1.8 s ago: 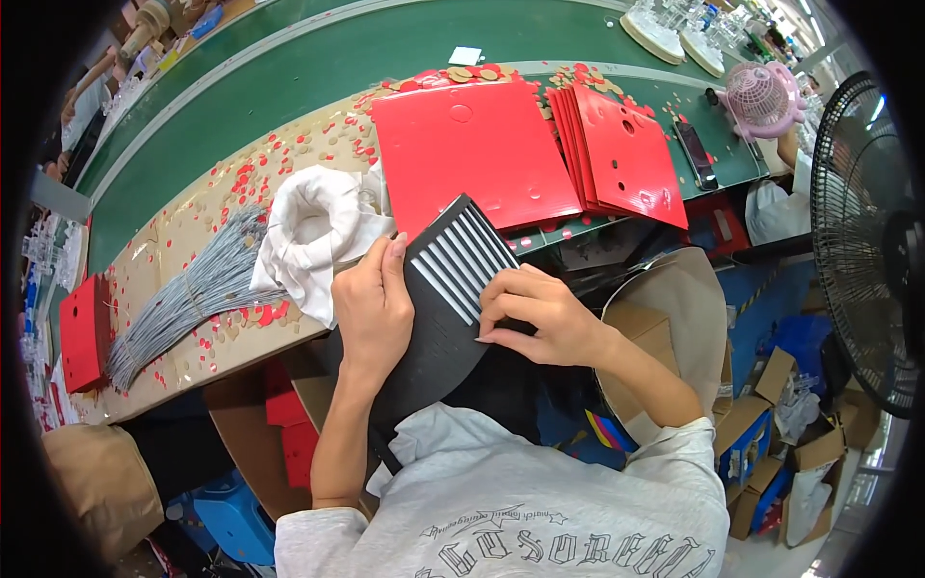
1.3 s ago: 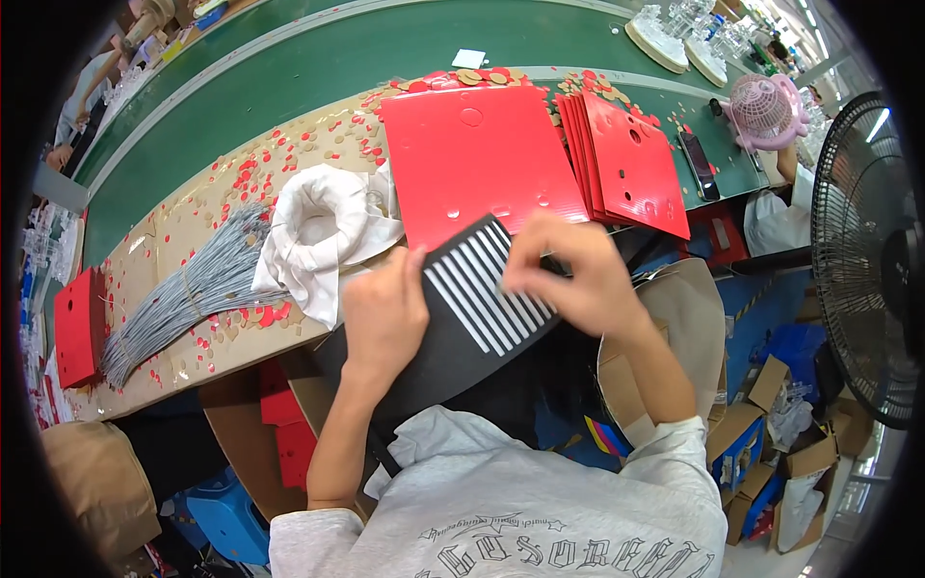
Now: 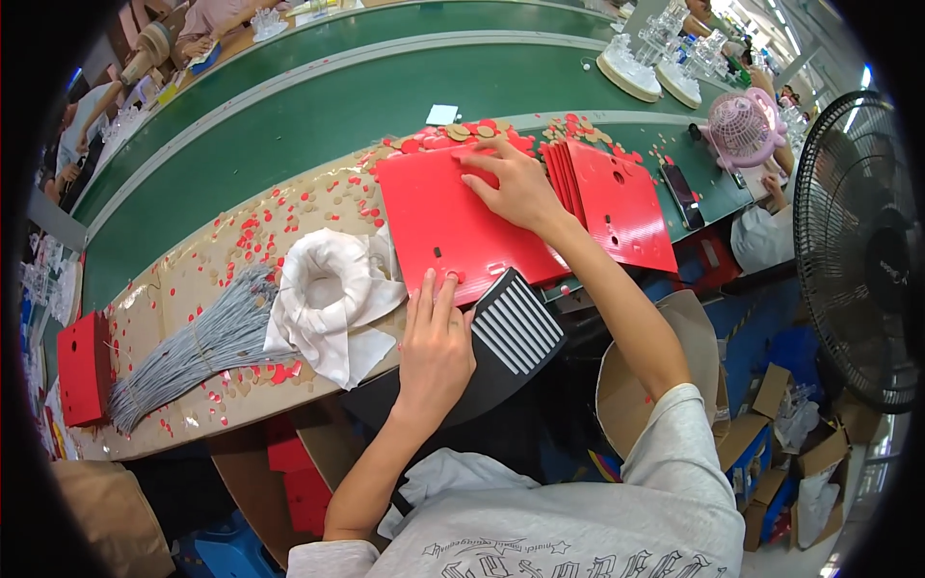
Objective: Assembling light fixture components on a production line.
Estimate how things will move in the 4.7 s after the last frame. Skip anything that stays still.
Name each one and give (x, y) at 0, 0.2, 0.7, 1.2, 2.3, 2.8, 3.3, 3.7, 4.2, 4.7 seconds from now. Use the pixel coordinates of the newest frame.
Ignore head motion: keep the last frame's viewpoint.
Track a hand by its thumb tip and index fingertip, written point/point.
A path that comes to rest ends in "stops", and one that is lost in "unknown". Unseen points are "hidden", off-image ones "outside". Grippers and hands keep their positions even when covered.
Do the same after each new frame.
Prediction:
black sheet with white adhesive strips: (480, 361) (481, 358) (485, 357) (478, 357) (443, 358) (434, 366) (430, 371) (443, 396) (466, 381) (473, 375)
red cardboard panel: (470, 221) (470, 221) (476, 216) (481, 197) (628, 202) stops
left hand: (464, 316)/(453, 310) (465, 313)/(454, 306) (469, 312)/(457, 300) (463, 310)/(452, 304) (416, 284)/(411, 306) (387, 279)/(396, 293) (383, 288)/(386, 314) (423, 346)/(417, 350) (455, 320)/(444, 320) (464, 322)/(446, 326)
right hand: (468, 182)/(460, 167) (463, 163)/(459, 155) (466, 165)/(451, 138) (470, 145)/(467, 131) (516, 314)/(497, 292) (491, 384)/(493, 371) (484, 391)/(482, 381) (459, 265)/(465, 259) (432, 240)/(431, 232) (468, 175)/(466, 165)

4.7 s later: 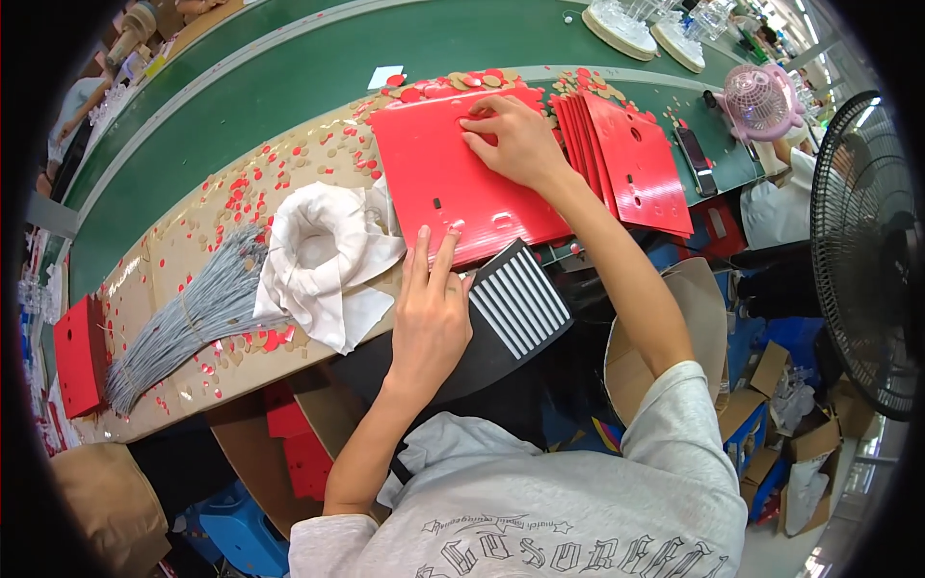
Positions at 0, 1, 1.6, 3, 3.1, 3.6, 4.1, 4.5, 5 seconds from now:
black sheet with white adhesive strips: (477, 340) (475, 336) (477, 350) (465, 374) (464, 375) (473, 380) (468, 375) (486, 339) (487, 322)
red cardboard panel: (468, 175) (481, 162) (528, 148) (639, 172) stops
left hand: (467, 284)/(449, 288) (468, 278)/(449, 280) (434, 292)/(430, 292) (443, 286)/(432, 311) (443, 290)/(432, 314) (460, 302)/(448, 323) (468, 306)/(456, 317) (472, 279)/(463, 276) (467, 283)/(458, 270)
right hand: (472, 130)/(470, 120) (464, 91)/(461, 71) (535, 57)/(530, 29) (486, 320)/(467, 307) (485, 326)/(469, 314) (487, 330)/(484, 313) (485, 219)/(488, 217) (442, 196)/(441, 188) (463, 159)/(460, 142)

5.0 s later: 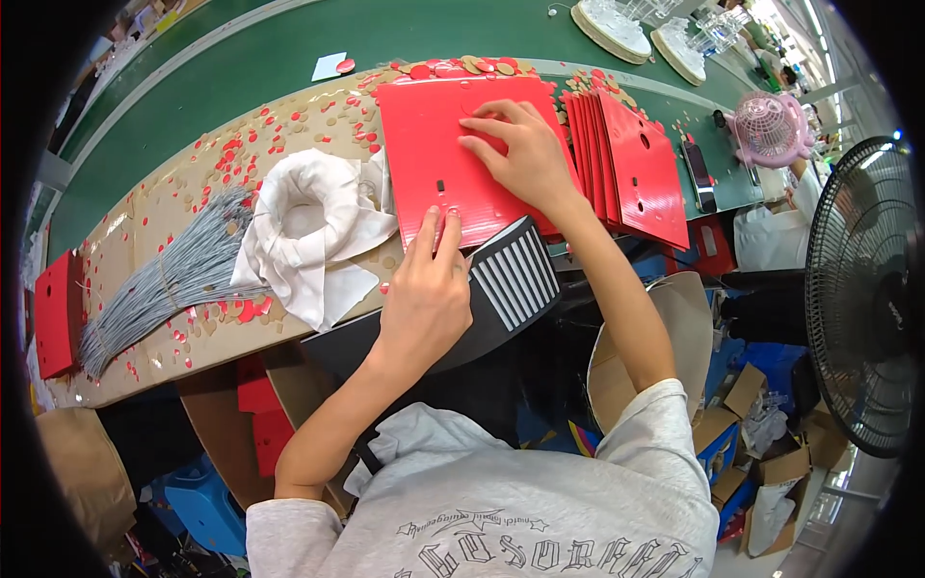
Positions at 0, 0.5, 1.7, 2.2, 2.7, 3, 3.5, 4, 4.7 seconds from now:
black sheet with white adhesive strips: (473, 311) (475, 306) (469, 337) (466, 372) (452, 331) (459, 351) (451, 371) (456, 340) (467, 312)
red cardboard panel: (474, 160) (474, 160) (551, 89) (637, 173) (648, 175) stops
left hand: (456, 268)/(448, 253) (455, 266)/(445, 259) (443, 287)/(440, 283) (434, 284)/(415, 311) (444, 245)/(429, 265) (440, 263)/(431, 283) (456, 288)/(446, 304) (444, 266)/(431, 276) (459, 255)/(445, 247)
right hand: (467, 139)/(466, 121) (481, 124)/(475, 105) (575, 17)/outside (643, 141)/(636, 116) (500, 324)/(482, 291) (476, 322)/(466, 293) (478, 332)/(482, 321) (490, 234)/(486, 224) (440, 172)/(439, 164)

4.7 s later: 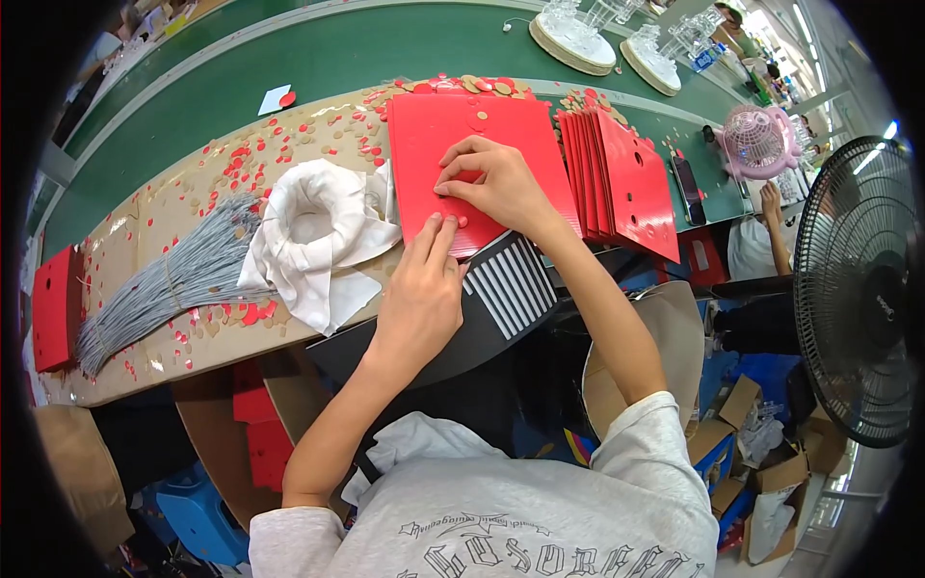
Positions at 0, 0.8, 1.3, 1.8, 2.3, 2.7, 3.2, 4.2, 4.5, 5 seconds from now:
black sheet with white adhesive strips: (465, 321) (458, 321) (465, 318) (466, 317) (465, 315) (475, 314) (475, 316) (479, 394) (488, 380) (462, 386)
red cardboard panel: (480, 171) (480, 171) (480, 171) (480, 171) (480, 171) (476, 174) (481, 165) (641, 197) (639, 187) (639, 187)
left hand: (458, 266)/(445, 258) (441, 270)/(437, 251) (440, 267)/(435, 256) (438, 263)/(428, 271) (437, 266)/(428, 270) (444, 271)/(433, 277) (441, 269)/(434, 274) (466, 333)/(455, 347) (455, 311)/(442, 329) (456, 319)/(449, 330)
right hand: (441, 187)/(440, 180) (471, 143)/(474, 136) (468, 137)/(471, 115) (464, 129)/(470, 111) (465, 123)/(473, 87) (463, 116)/(459, 92) (466, 108)/(471, 81) (649, 164)/(640, 135) (615, 158)/(621, 117) (482, 387)/(480, 357)

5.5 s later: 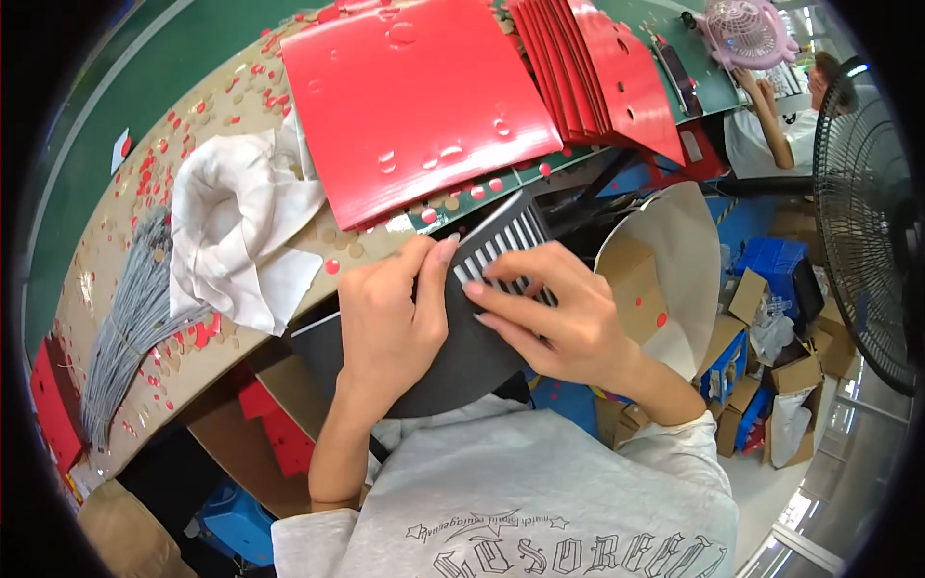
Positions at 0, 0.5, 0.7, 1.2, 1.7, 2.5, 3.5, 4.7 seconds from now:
black sheet with white adhesive strips: (455, 340) (457, 353) (452, 346) (437, 305) (438, 282) (439, 272) (422, 356) (396, 355)
red cardboard panel: (416, 104) (416, 104) (416, 104) (416, 104) (416, 104) (416, 104) (660, 18) (638, 75)
left hand: (446, 250)/(440, 267) (456, 256)/(445, 277) (453, 250)/(442, 272) (405, 218)/(396, 214) (410, 229)/(396, 215) (414, 225)/(401, 219) (344, 271)/(350, 304) (421, 250)/(407, 262)
right hand: (491, 312)/(474, 290) (496, 323)/(492, 301) (494, 313)/(491, 298) (396, 114)/(394, 111) (380, 136)/(373, 117) (411, 33)/(405, 15) outside (474, 318)/(458, 303)

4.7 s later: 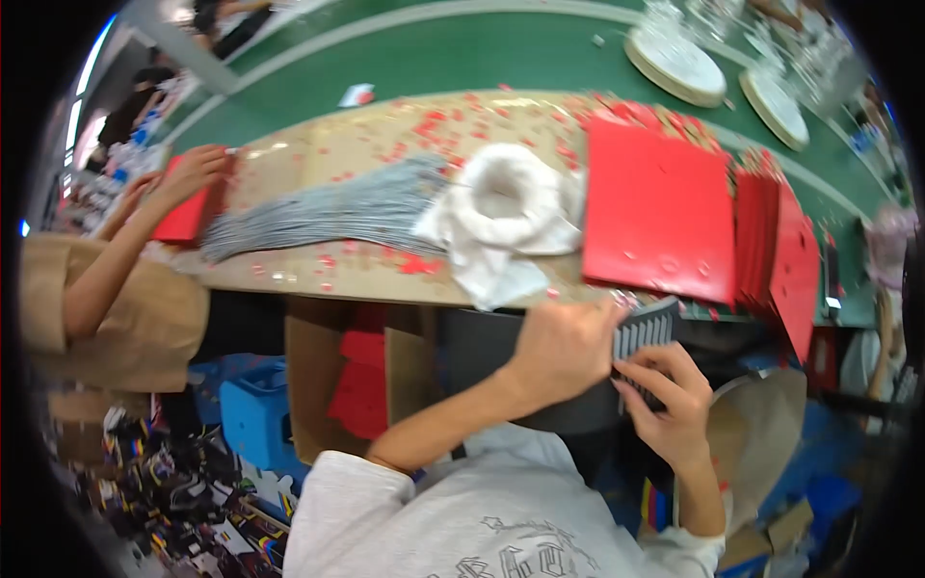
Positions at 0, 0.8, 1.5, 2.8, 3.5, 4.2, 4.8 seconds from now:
black sheet with white adhesive strips: (556, 376) (570, 369) (607, 348) (612, 336) (615, 335) (622, 374) (404, 366)
red cardboard panel: (659, 210) (659, 210) (659, 210) (659, 210) (661, 199) (715, 168) (809, 283)
left hand: (619, 315)/(606, 318) (605, 302)/(593, 314) (623, 295)/(612, 292) (621, 297)/(610, 287) (621, 296)/(612, 283) (605, 318)/(608, 312) (360, 278)/(364, 288)
right hand: (620, 383)/(623, 363) (619, 370)/(627, 360) (630, 222)/(628, 218) (667, 159)/(667, 138) (668, 141)/(671, 110) (747, 82)/(751, 53) (818, 219)/(819, 194)

